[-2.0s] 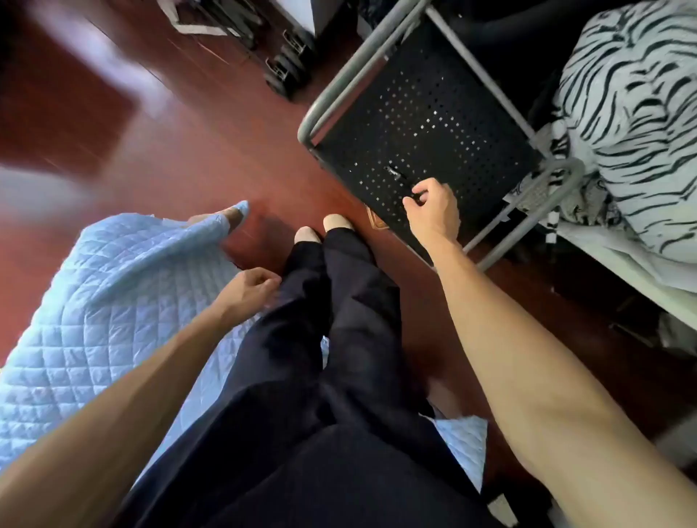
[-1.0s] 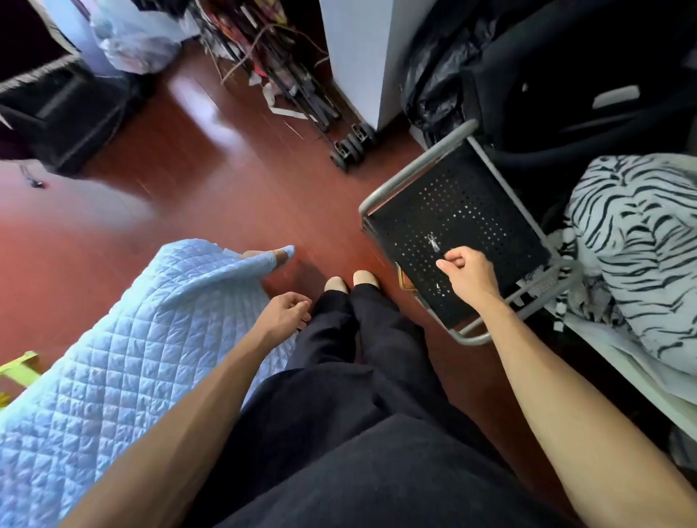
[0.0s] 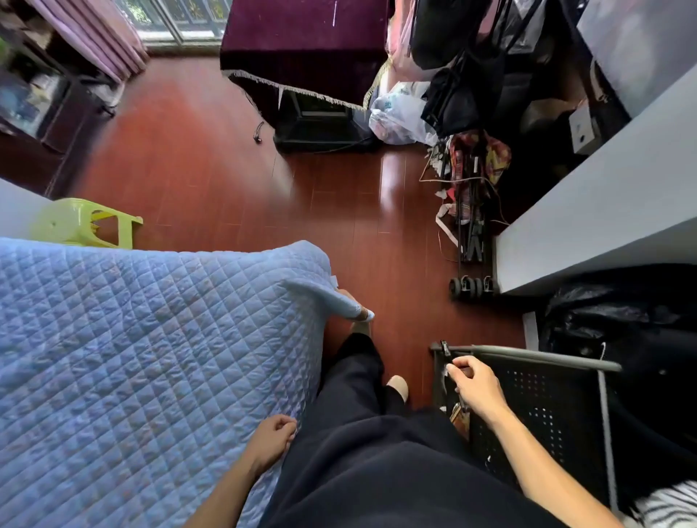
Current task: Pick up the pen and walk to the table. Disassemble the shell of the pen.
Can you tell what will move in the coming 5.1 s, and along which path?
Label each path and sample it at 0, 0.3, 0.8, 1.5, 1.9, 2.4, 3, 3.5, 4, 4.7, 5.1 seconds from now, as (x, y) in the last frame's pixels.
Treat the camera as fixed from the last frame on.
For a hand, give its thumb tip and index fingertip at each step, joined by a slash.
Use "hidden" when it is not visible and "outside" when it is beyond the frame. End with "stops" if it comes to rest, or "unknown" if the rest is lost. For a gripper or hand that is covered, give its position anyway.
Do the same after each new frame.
pen barrel with black grip: (456, 377) (452, 318) (450, 237) (388, 67) (371, 38) (347, 4) outside outside outside (298, 9) (296, 5)
clear pen cap with black clip: (445, 351) (442, 294) (444, 217) (379, 52) (363, 21) outside outside outside outside outside outside
left hand: (289, 432)/(295, 441) (284, 356)/(285, 360) (316, 182)/(321, 187) (276, 139)/(276, 126) (266, 38)/(270, 40) (247, 33)/(252, 33) outside outside outside (297, 6)/(302, 9) outside/(299, 6)
right hand: (447, 369)/(449, 369) (444, 314)/(447, 315) (446, 237)/(448, 240) (388, 70)/(386, 70) (371, 41)/(369, 38) (344, 6)/(344, 5) outside outside outside (302, 6)/(300, 5) (300, 1)/(297, 6)

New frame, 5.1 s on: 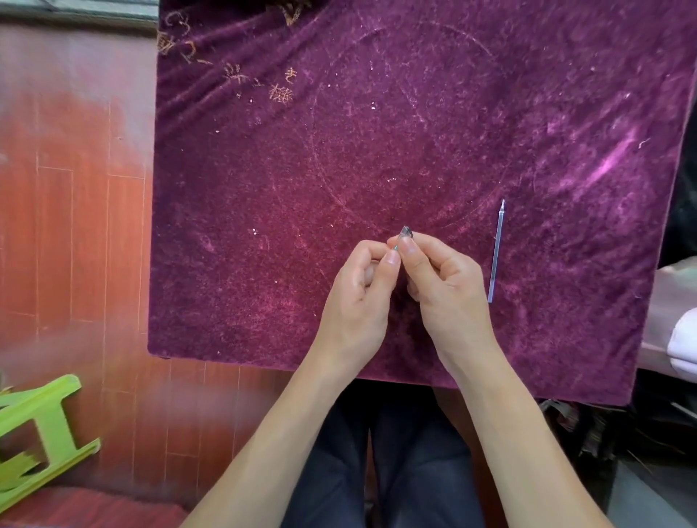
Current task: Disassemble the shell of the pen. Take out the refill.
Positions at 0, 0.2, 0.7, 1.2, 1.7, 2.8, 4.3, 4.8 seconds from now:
pen barrel with black grip: (390, 257) (393, 256) (398, 252) (385, 251) (367, 240) (380, 249) (415, 279) (423, 276)
clear pen cap with black clip: (405, 234) (409, 232) (413, 229) (412, 209) (432, 127) stops
small metal pen tip cone: hidden hidden hidden (393, 227) (372, 193) (386, 202) (431, 243) (439, 241)
left hand: (390, 254)/(402, 267) (393, 255)/(407, 264) (398, 250)/(411, 252) (390, 250)/(401, 240) (370, 222)/(382, 211) (380, 231)/(389, 231) (412, 271)/(427, 279) (420, 268)/(432, 276)
right hand: (406, 243)/(389, 244) (410, 244)/(397, 237) (415, 240)/(401, 234) (417, 213)/(406, 208) (436, 112)/(435, 119) (448, 171)/(433, 182) (436, 246)/(428, 248) (441, 242)/(432, 247)

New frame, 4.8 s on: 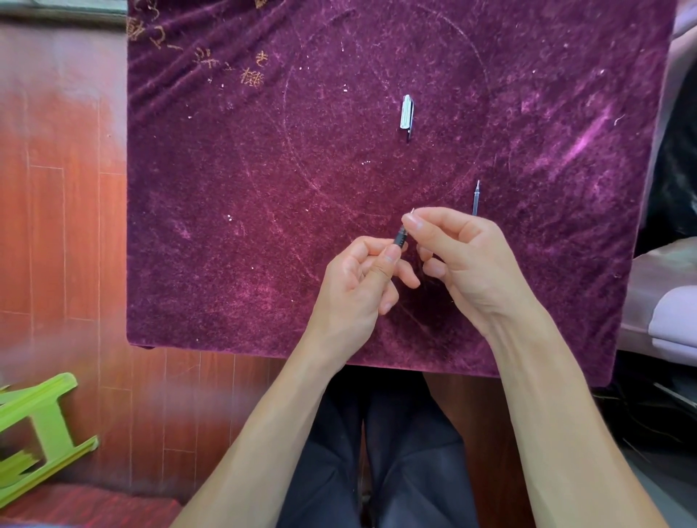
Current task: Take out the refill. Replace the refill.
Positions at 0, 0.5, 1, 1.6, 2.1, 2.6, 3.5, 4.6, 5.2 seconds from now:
pen barrel with black grip: (393, 256) (396, 250) (402, 249) (397, 247) (367, 228) (341, 227) (344, 227) (353, 228) (373, 260)
small metal pen tip cone: (408, 220) (410, 214) (422, 206) (432, 179) (391, 124) (363, 123) (370, 119) stops
thin pen refill: hidden hidden hidden (414, 207) (378, 188) (351, 188) (354, 188) (363, 189) (384, 229)
left hand: (390, 248)/(403, 256) (391, 243)/(403, 249) (398, 245)/(409, 249) (393, 242)/(403, 247) (364, 223)/(378, 226) (338, 221)/(352, 223) (340, 222)/(354, 224) (350, 221)/(365, 225) (371, 255)/(384, 260)
right hand: (410, 221)/(402, 226) (419, 217)/(402, 216) (422, 212)/(411, 212) (438, 182)/(435, 176) (392, 130)/(395, 117) (362, 128)/(368, 120) (368, 124)/(376, 115) (426, 141)/(428, 120) (394, 220)/(386, 221)

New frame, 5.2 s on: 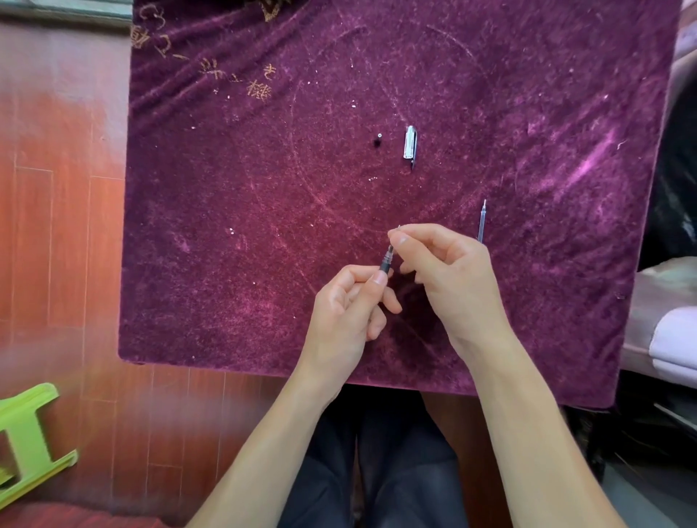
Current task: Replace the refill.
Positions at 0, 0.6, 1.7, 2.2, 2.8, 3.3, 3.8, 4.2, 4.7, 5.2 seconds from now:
pen barrel with black grip: (380, 279) (358, 285) (257, 294) (240, 292) (256, 285) (370, 287) (402, 274) (418, 272) (407, 279) (397, 275)
thin pen refill: (391, 247) (368, 243) (293, 226) (273, 241) stops
thin pen refill: (481, 229) (481, 229) (481, 229) (481, 229) (481, 229) (481, 229) (479, 253) (475, 254) (489, 220) (472, 207)
left hand: (379, 274)/(391, 279) (356, 278)/(369, 281) (254, 294)/(269, 295) (236, 291)/(252, 292) (252, 281)/(268, 280) (369, 285)/(381, 289) (400, 270)/(412, 276) (417, 267)/(428, 272) (404, 276)/(414, 281) (396, 270)/(405, 275)
right hand: (402, 239)/(393, 240) (367, 244)/(363, 251) (290, 192)/(292, 202) (270, 209)/(271, 224) (273, 204)/(285, 220) (477, 212)/(487, 220) (478, 215)/(485, 228) (484, 218)/(483, 233) (520, 202)/(513, 204) (506, 187)/(494, 188)

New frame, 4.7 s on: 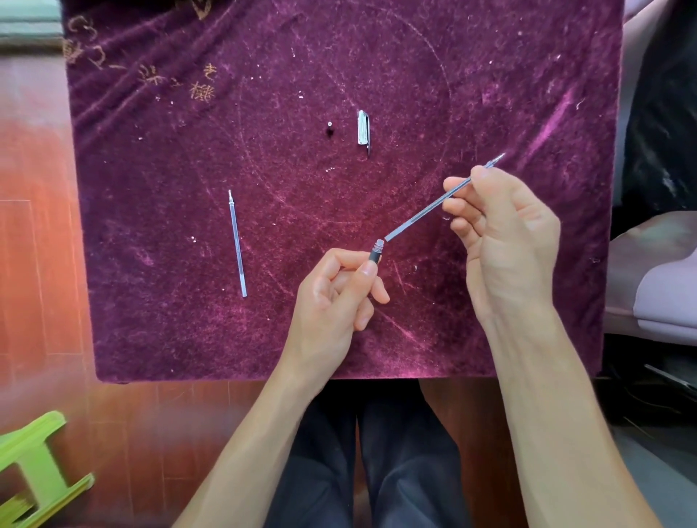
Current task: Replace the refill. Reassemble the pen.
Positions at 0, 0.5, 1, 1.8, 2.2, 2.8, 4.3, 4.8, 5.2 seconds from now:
pen barrel with black grip: (370, 268) (360, 264) (359, 263) (371, 275) (372, 270) (368, 263) (315, 232) (345, 260) (355, 265)
small metal pen tip cone: (330, 127) (330, 127) (330, 127) (330, 127) (330, 127) (330, 127) (342, 131) (368, 210) (375, 219)
thin pen refill: (445, 197) (428, 186) (424, 186) (391, 225) (384, 233) (376, 233) (319, 189) (358, 220) (369, 228)
left hand: (367, 264)/(377, 269) (358, 259)/(367, 263) (357, 260)/(366, 262) (367, 272)/(379, 275) (365, 267)/(376, 269) (361, 260)/(373, 264) (312, 227)/(325, 228) (340, 255)/(351, 260) (352, 261)/(362, 266)
right hand: (474, 176)/(466, 178) (458, 162)/(447, 164) (454, 160)/(444, 162) (406, 200)/(400, 189) (397, 208)/(387, 214) (385, 231)/(376, 233) (355, 123)/(345, 136) (376, 202)/(366, 214) (384, 211)/(375, 224)

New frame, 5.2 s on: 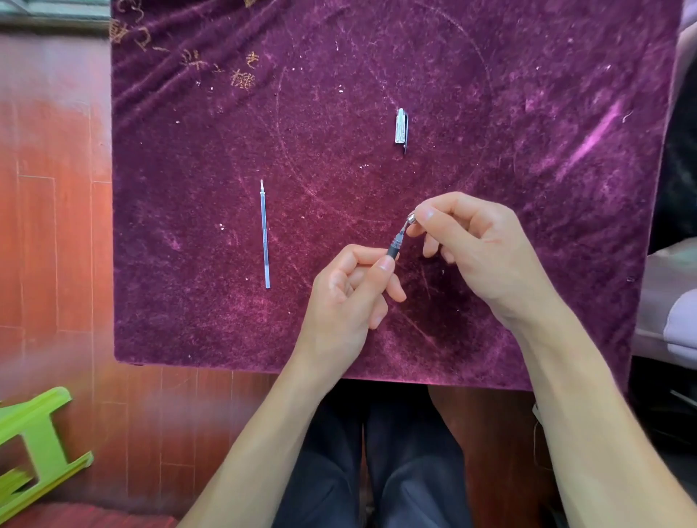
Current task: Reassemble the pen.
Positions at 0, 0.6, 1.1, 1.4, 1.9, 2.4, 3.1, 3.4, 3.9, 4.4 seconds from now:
pen barrel with black grip: (387, 265) (396, 265) (399, 271) (400, 270) (407, 272) (408, 269) (408, 266) (410, 263) (403, 254) (391, 265)
small metal pen tip cone: (411, 219) (412, 232) (411, 244) (412, 243) (420, 246) (421, 243) (419, 241) (427, 230) (418, 223) (409, 217)
left hand: (384, 260)/(394, 265) (391, 261)/(403, 266) (397, 266)/(409, 273) (397, 266)/(407, 272) (403, 266)/(416, 274) (406, 263)/(418, 270) (401, 260)/(419, 267) (407, 258)/(418, 263) (400, 252)/(409, 257) (395, 247)/(407, 256)
right hand: (420, 212)/(410, 224) (421, 225)/(409, 233) (417, 240)/(408, 244) (417, 238)/(412, 246) (425, 235)/(407, 239) (425, 235)/(411, 237) (422, 229)/(405, 234) (431, 232)/(411, 234) (418, 219)/(402, 224) (409, 213)/(390, 223)

